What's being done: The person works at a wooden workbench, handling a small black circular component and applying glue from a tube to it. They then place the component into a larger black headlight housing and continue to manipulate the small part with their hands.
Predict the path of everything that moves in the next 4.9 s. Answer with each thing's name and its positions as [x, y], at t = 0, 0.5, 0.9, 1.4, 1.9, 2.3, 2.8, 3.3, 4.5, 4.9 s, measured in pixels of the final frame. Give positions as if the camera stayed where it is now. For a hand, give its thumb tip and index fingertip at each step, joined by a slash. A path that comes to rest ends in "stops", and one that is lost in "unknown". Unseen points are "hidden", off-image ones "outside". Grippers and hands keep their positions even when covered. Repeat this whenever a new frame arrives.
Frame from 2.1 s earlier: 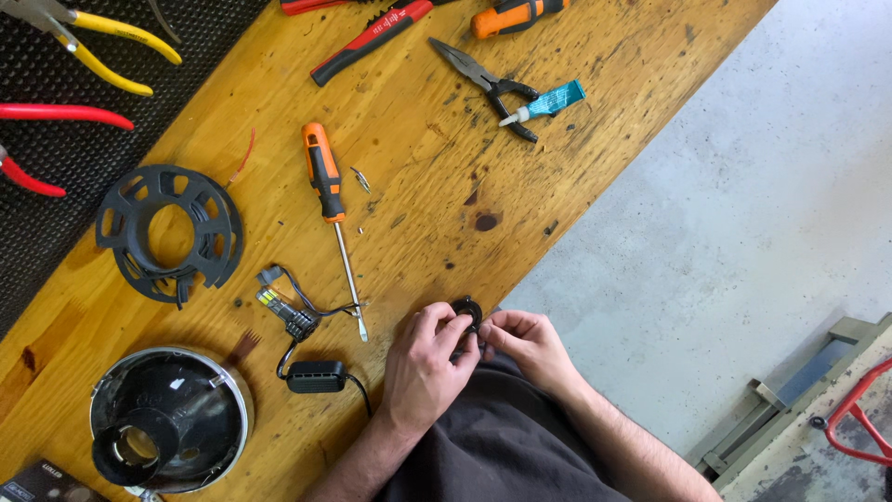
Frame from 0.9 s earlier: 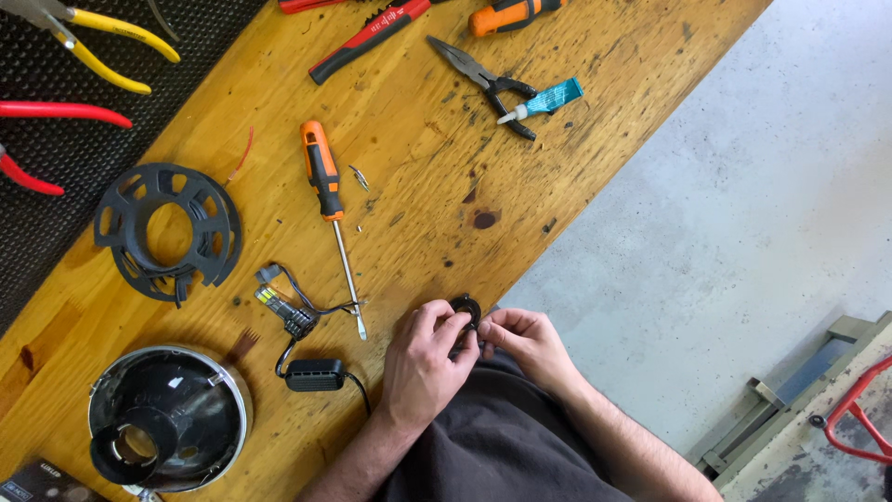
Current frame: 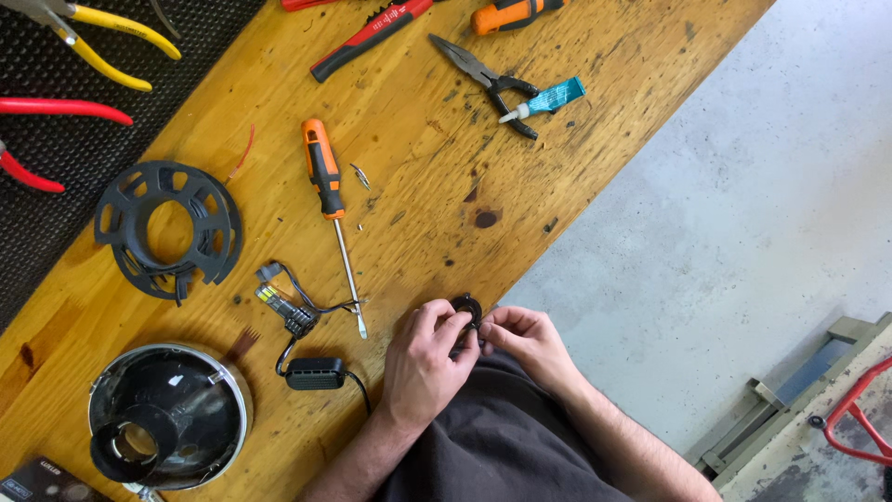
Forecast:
right hand: [483, 326]/[482, 336] [482, 324]/[483, 338] [482, 324]/[484, 342] [481, 324]/[483, 341] [482, 323]/[483, 340] [483, 324]/[483, 340] [482, 324]/[483, 341] [527, 291]/[517, 303] [573, 127]/[574, 99] [551, 116]/[542, 95]

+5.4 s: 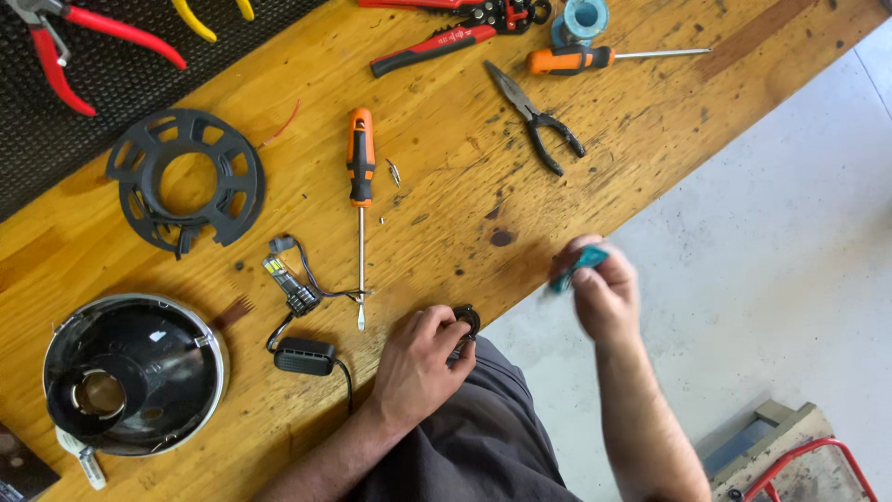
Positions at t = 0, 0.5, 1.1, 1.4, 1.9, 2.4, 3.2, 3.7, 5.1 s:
teal glue tube: [576, 269] [516, 313] [511, 310] [513, 311] [514, 335] stops
right hand: [577, 272]/[571, 260] [509, 321]/[498, 322] [503, 319]/[490, 317] [511, 317]/[498, 316] [512, 329]/[491, 339] [508, 329]/[487, 338] stops

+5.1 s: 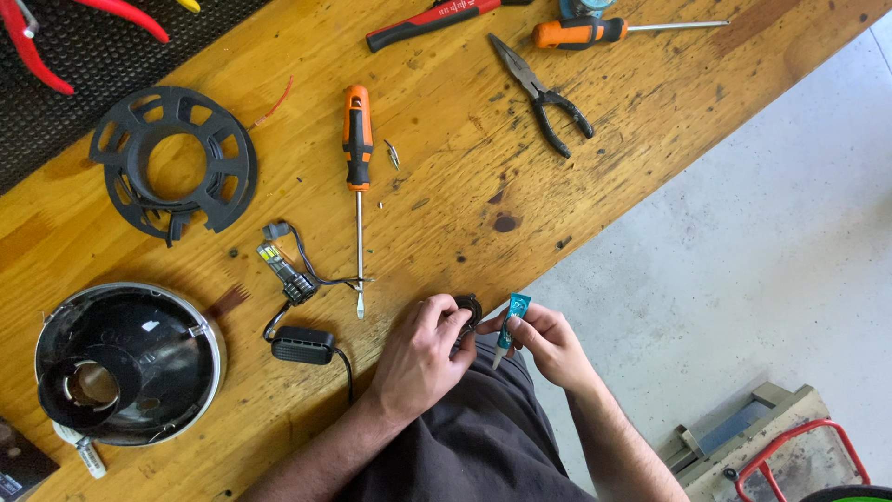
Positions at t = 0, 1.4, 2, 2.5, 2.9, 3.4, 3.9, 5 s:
small black plastic ring: [466, 312] [465, 313] [449, 309] [447, 308] stops
teal glue tube: [511, 325] [514, 323] [528, 245] [518, 236] stops
left hand: [469, 331]/[468, 317] [467, 331]/[467, 314] [455, 337]/[453, 311] [443, 330]/[450, 307] [445, 320]/[446, 308] [447, 319]/[448, 307] [448, 318]/[449, 306] [444, 317]/[441, 291]
right hand: [509, 319]/[487, 326] [511, 318]/[489, 323] [529, 246]/[541, 241] [527, 242]/[552, 218] [469, 325]/[473, 312] [465, 322]/[466, 317] stops

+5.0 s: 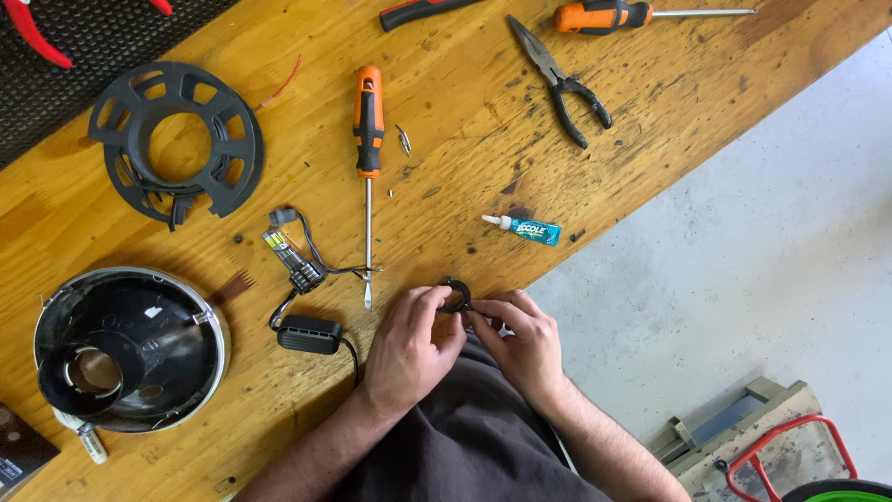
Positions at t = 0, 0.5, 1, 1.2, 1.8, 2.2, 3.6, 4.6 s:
small black plastic ring: [453, 296] [453, 295] [453, 295] [450, 296] [245, 371] [7, 457] outside [260, 417]
left hand: [453, 311]/[451, 284] [450, 313]/[450, 291] [456, 309]/[445, 285] [457, 308]/[446, 287] [262, 391]/[240, 373] [24, 446]/[20, 422] [23, 429]/[10, 411] [268, 433]/[248, 413]
right hand: [471, 314]/[474, 307] [470, 315]/[473, 305] [470, 313]/[474, 304] [467, 316]/[472, 306] [434, 337]/[433, 336] [372, 384]/[371, 383] [293, 430]/[295, 429] [339, 411]/[338, 407]

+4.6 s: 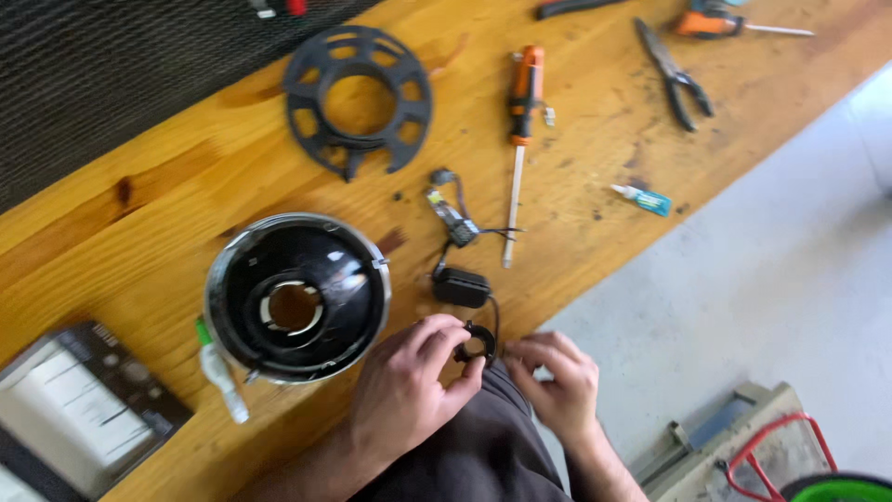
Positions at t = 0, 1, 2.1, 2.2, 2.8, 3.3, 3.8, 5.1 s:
small black plastic ring: [475, 344] [544, 307] stops
left hand: [482, 360]/[466, 340] [550, 317]/[550, 296] [550, 316]/[554, 294] stops
right hand: [508, 355]/[509, 351] [552, 331]/[554, 327] stops

